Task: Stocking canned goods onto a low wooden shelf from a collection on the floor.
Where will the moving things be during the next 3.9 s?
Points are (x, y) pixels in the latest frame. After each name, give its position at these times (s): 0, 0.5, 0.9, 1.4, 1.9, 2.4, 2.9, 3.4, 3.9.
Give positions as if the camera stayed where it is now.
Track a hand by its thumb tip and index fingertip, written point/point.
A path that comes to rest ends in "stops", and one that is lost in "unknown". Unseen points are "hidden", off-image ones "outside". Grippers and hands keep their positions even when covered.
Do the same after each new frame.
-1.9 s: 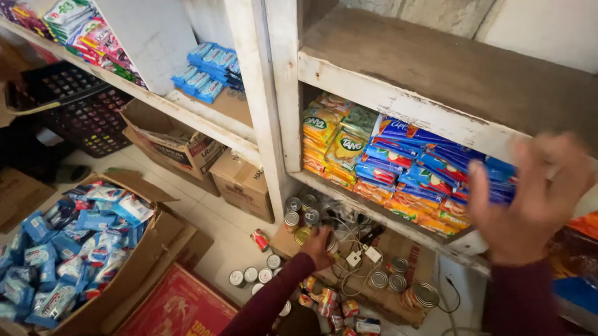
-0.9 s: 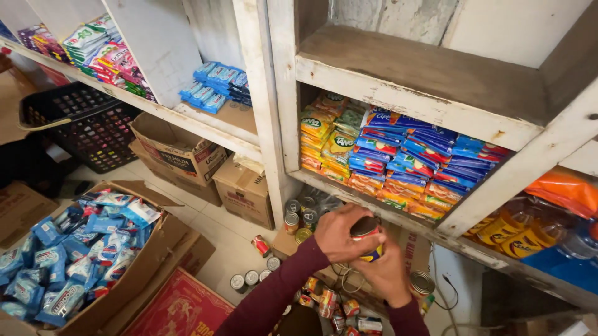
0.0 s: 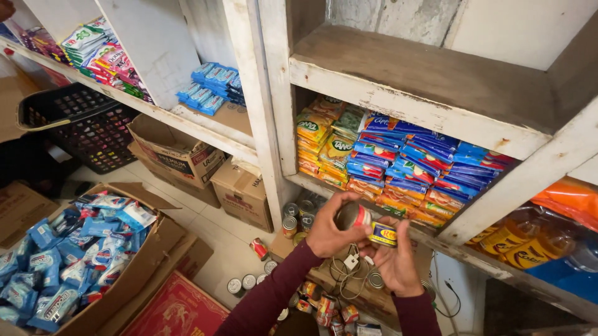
small red-labelled can: (353, 218) (358, 197) (370, 46) (376, 52) (371, 46) (379, 52) (384, 56) (386, 53) (358, 35)
yellow and blue Reno can: (384, 234) (388, 223) (445, 103) (427, 67) (423, 63) (422, 65) stops
left hand: (367, 227)/(359, 197) (367, 201)/(370, 172) (391, 51)/(375, 7) (395, 43)/(384, 47) (385, 60)/(380, 31) (387, 66)/(385, 31) (374, 54)/(382, 29) (382, 58)/(371, 47) (377, 51)/(356, 38)
right hand: (407, 225)/(380, 223) (407, 212)/(390, 209) (423, 121)/(461, 95) (424, 80)/(435, 65) (434, 74)/(433, 58) (429, 73)/(434, 60) (436, 76)/(436, 62) (434, 74)/(438, 63) (431, 74)/(441, 73)

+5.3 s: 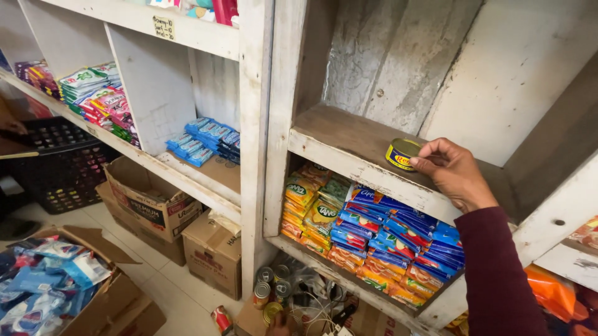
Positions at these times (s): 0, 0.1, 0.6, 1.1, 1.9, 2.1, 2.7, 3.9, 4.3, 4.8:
yellow and blue Reno can: (404, 155) (401, 154) (399, 146) (398, 137) (384, 130) (385, 128) (379, 123) (388, 121) (391, 122) (400, 132)
left hand: (300, 320)/(298, 306) (303, 319)/(301, 305) (388, 149)/(391, 109) (383, 129)/(390, 119) (373, 130)/(376, 117) (370, 125)/(374, 115) (363, 116)/(371, 111) (369, 115)/(380, 109) (371, 115)/(382, 108) (362, 253)/(369, 238)
right hand: (414, 162)/(419, 159) (411, 160)/(417, 158) (415, 148)/(419, 149) (419, 137)/(419, 130) (398, 131)/(398, 124) (401, 134)/(405, 124) (403, 133)/(395, 130) (412, 138)/(402, 129) (419, 140)/(407, 130) (390, 278)/(393, 264)

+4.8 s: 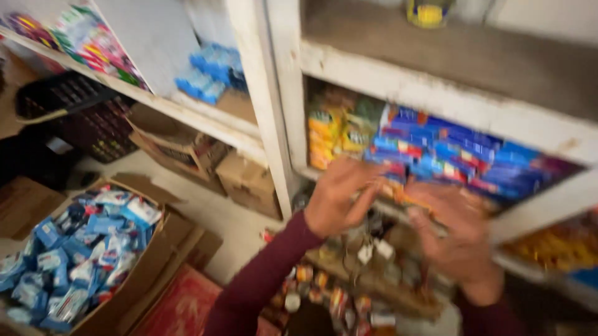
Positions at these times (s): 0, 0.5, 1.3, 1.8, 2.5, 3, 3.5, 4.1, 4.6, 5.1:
small red-labelled can: hidden (333, 245) (333, 245) (333, 245) (340, 236) hidden hidden (338, 272) stops
yellow and blue Reno can: hidden (331, 254) (331, 254) (331, 254) (337, 243) (356, 264) (390, 273) (427, 292) (468, 279) outside
left hand: (376, 183)/(384, 165) (310, 281)/(313, 274) (325, 258)/(330, 244) (332, 257)/(323, 233) (340, 255)/(323, 239) (367, 268)/(348, 235) (367, 244)/(380, 240) (410, 249)/(419, 243) (457, 292)/(458, 215) outside/(589, 273)
right hand: (411, 207)/(415, 191) (368, 312)/(365, 304) (344, 323)/(341, 315) (348, 309)/(346, 303) (348, 297)/(347, 293) (367, 248)/(355, 249) (396, 234)/(373, 245) (435, 251)/(409, 231) (471, 222)/(447, 210) (542, 306)/(556, 267)

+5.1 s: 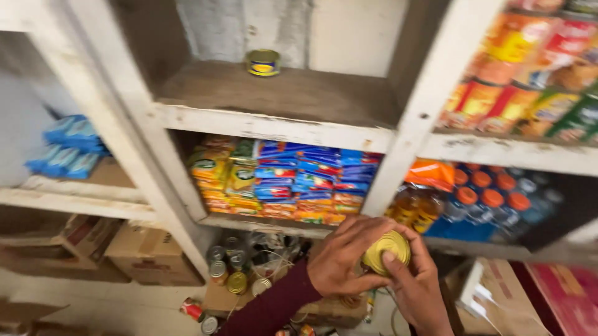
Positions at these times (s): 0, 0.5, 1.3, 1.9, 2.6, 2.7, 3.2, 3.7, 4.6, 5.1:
yellow and blue Reno can: (386, 252) (422, 273) (438, 292) (381, 274) (372, 219) (367, 212) (361, 181) (333, 76) (329, 100) (328, 100)
left hand: (386, 275)/(385, 220) (285, 109)/(269, 111) (283, 112)/(267, 114) (283, 116)/(269, 117) (288, 159)/(287, 140) (309, 182)/(309, 157) (340, 213)/(350, 170) (324, 97)/(323, 64) (313, 103)/(312, 92) (312, 100)/(313, 91)
right hand: (385, 257)/(389, 227) (416, 290)/(427, 247) (420, 304)/(441, 262) (369, 289)/(391, 246) (360, 244)/(379, 210) (359, 227)/(376, 192) (356, 192)/(366, 162) (334, 90)/(352, 53) (350, 109)/(352, 99) (346, 107)/(347, 96)

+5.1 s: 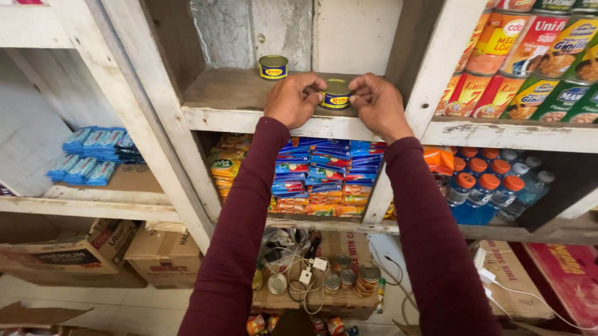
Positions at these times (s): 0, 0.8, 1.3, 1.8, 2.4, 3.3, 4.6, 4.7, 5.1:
yellow and blue Reno can: (335, 94) (334, 89) (335, 90) (337, 91) (334, 94) (330, 91) (328, 88) (326, 88) (315, 76)
left hand: (321, 96)/(322, 87) (326, 95)/(320, 85) (317, 90)/(322, 81) (322, 94)/(324, 83) (319, 93)/(320, 84) (298, 86)/(311, 69) (272, 54)/(277, 45) (271, 62)/(272, 46) (276, 67)/(267, 60)
right hand: (352, 99)/(353, 89) (345, 94)/(354, 84) (347, 96)/(352, 88) (343, 98)/(352, 89) (350, 98)/(356, 75) (363, 97)/(357, 70) (332, 95)/(347, 85) (331, 95)/(344, 83) (322, 82)/(330, 73)

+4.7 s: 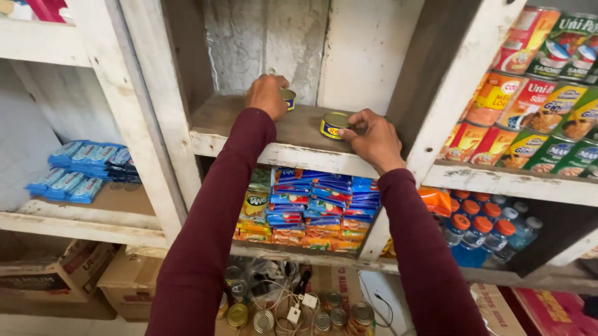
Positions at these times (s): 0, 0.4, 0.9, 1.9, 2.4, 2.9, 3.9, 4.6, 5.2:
yellow and blue Reno can: (336, 126) (326, 114) (316, 107) (313, 106) (316, 111) stops
red and orange labelled can: (362, 315) (362, 315) (362, 315) (362, 315) (362, 315) (362, 315) (362, 315) (378, 306) (369, 276)
left hand: (284, 97)/(287, 84) (286, 102)/(279, 95) (291, 107)/(279, 99) (282, 106)/(285, 95) (281, 108)/(282, 90) (309, 133)/(298, 132) (328, 317)/(335, 301) (346, 326)/(350, 314) (369, 287)/(365, 261)
right hand: (341, 132)/(354, 123) (331, 119)/(338, 112) (323, 110)/(327, 105) (326, 104)/(325, 101) (338, 112)/(332, 95) (391, 273)/(391, 267) (363, 330)/(383, 314) (369, 309)/(384, 296) (375, 298)/(373, 283)

